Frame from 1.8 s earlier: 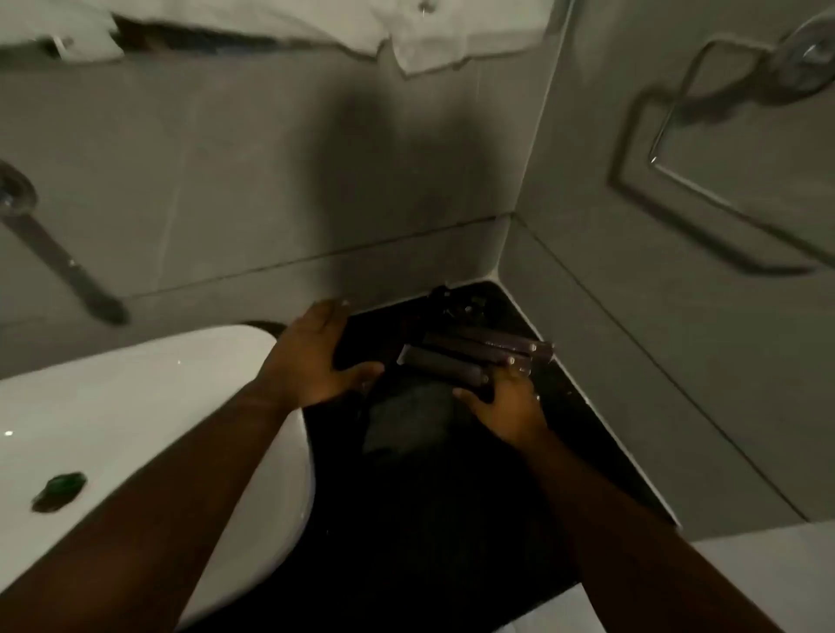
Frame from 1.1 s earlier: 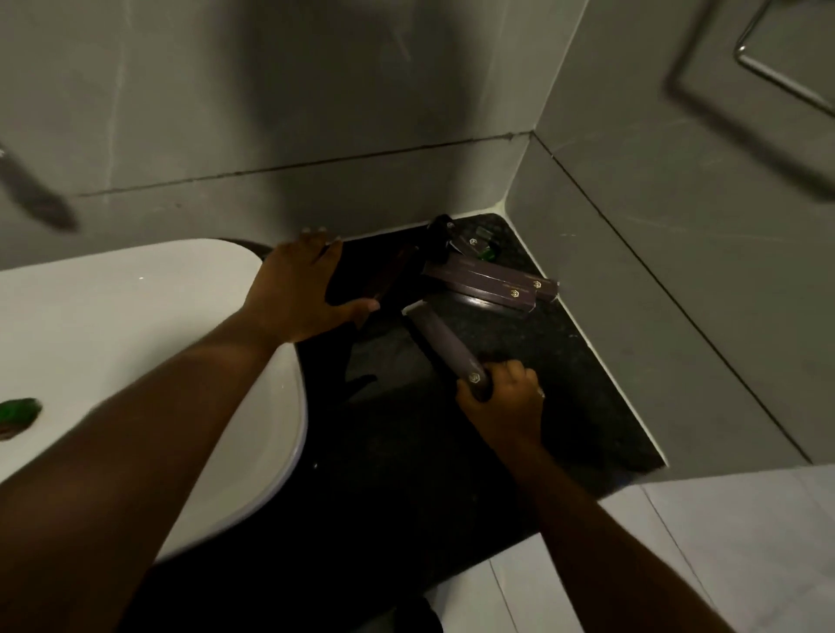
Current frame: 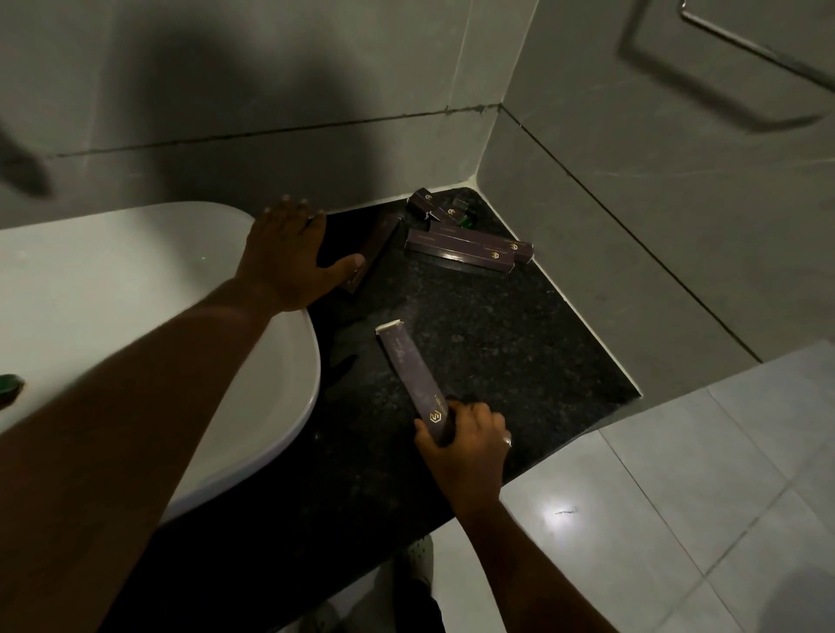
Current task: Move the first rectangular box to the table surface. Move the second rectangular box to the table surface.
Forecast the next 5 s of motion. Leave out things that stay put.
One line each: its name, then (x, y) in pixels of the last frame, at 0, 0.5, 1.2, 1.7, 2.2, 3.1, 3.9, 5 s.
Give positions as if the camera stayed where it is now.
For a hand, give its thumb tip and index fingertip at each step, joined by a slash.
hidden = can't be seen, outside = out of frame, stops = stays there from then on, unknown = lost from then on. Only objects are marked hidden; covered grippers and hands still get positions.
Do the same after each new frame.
wide long maroon box: (373, 252) (373, 252) (409, 278) (467, 356) (471, 357) (466, 357) (461, 355) (467, 362)
slim long maroon box: (461, 252) (461, 252) (461, 252) (461, 252) (461, 252) (461, 252) (461, 252) (470, 268)
left hand: (356, 258)/(315, 213) (328, 250)/(309, 206) (338, 251)/(311, 204) (341, 256)/(313, 209) (343, 256)/(311, 208) (343, 257)/(311, 209) (343, 255)/(311, 208) (345, 251)/(311, 207)
right hand: (419, 425)/(448, 408) (361, 281)/(399, 283) (412, 308)/(429, 299) (472, 402)/(494, 379) (418, 428)/(445, 398) (468, 394)/(493, 374) (469, 395)/(490, 371) (485, 303)/(497, 292)

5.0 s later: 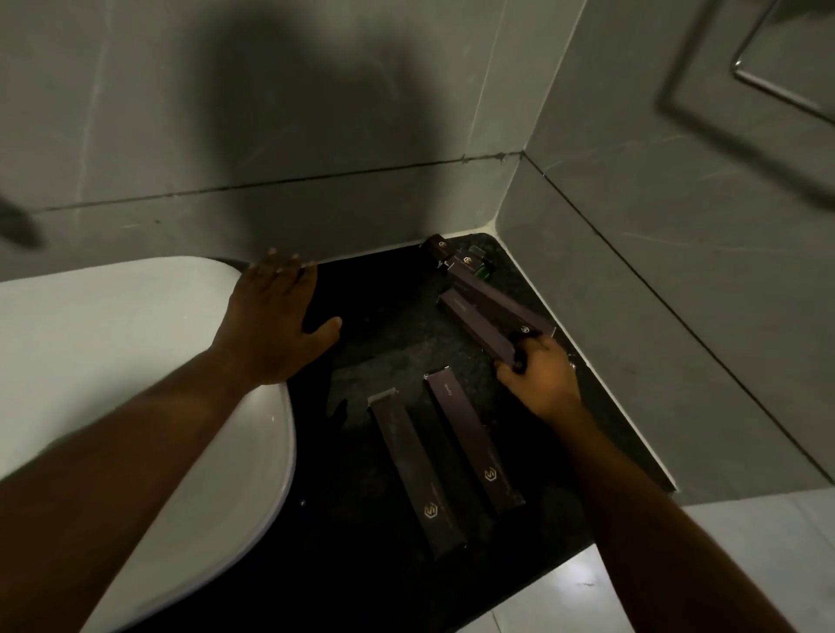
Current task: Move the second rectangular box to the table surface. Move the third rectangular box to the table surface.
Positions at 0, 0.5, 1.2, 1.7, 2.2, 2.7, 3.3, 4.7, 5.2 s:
slim long maroon box: (480, 329) (522, 406) (528, 408) (528, 408) (520, 398) (514, 393) (527, 407) (527, 407) (523, 401)
slim long maroon box: (501, 299) (501, 299) (501, 299) (505, 311) (563, 356) (563, 356) (580, 379) stops
right hand: (496, 366)/(510, 353) (527, 447)/(545, 445) (541, 360)/(570, 339) (538, 347)/(541, 331) (517, 440)/(543, 418) (539, 415)/(570, 395) (585, 430)/(606, 414) (589, 428)/(611, 402) (532, 450)/(558, 426)

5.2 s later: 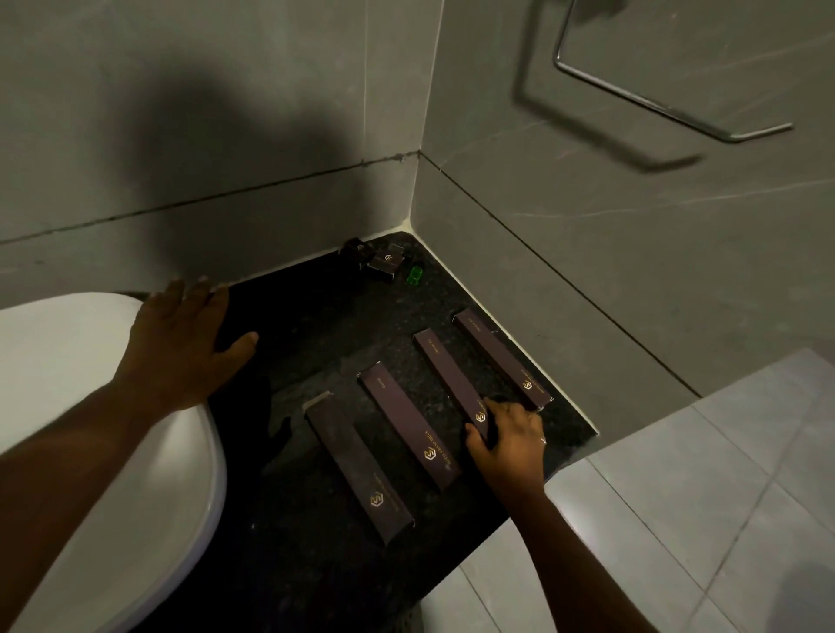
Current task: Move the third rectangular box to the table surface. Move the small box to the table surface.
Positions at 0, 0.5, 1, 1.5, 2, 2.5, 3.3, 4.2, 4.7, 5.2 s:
small square brown box: (385, 262) (385, 262) (385, 262) (385, 262) (380, 259) (379, 263) (289, 366) stops
small square brown box: (356, 252) (356, 252) (356, 252) (356, 252) (356, 252) (356, 252) (356, 252) (348, 249) (346, 336) (350, 337)
left hand: (254, 336)/(218, 293) (253, 333)/(217, 291) (254, 336)/(219, 296) (249, 333)/(219, 286) (250, 329)/(218, 289) (251, 326)/(217, 281) stops
right hand: (467, 424)/(488, 398) (417, 457)/(451, 421) (384, 481)/(424, 447) (346, 518)/(384, 466) (381, 278)/(397, 241) (377, 284)/(384, 252) (305, 384)/(280, 349) (336, 264)/(351, 248) (364, 353)/(341, 325) (358, 304)/(363, 280)

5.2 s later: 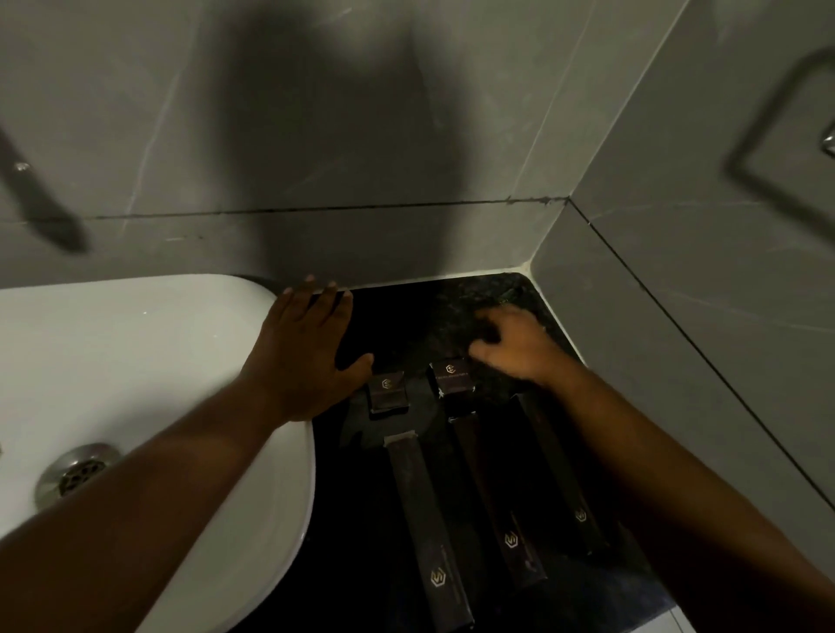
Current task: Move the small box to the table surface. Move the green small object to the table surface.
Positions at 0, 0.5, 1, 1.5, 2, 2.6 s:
small dark green sachet: (504, 294) (501, 292) (512, 343) (503, 358) stops
small bright green sachet: (527, 324) (527, 324) (527, 324) (527, 324) (526, 322) (559, 350)
right hand: (470, 346)/(477, 319) (495, 287)/(504, 278) (511, 351)/(515, 333) (535, 322)/(540, 310) (518, 317)/(531, 314) (555, 356)/(560, 342)

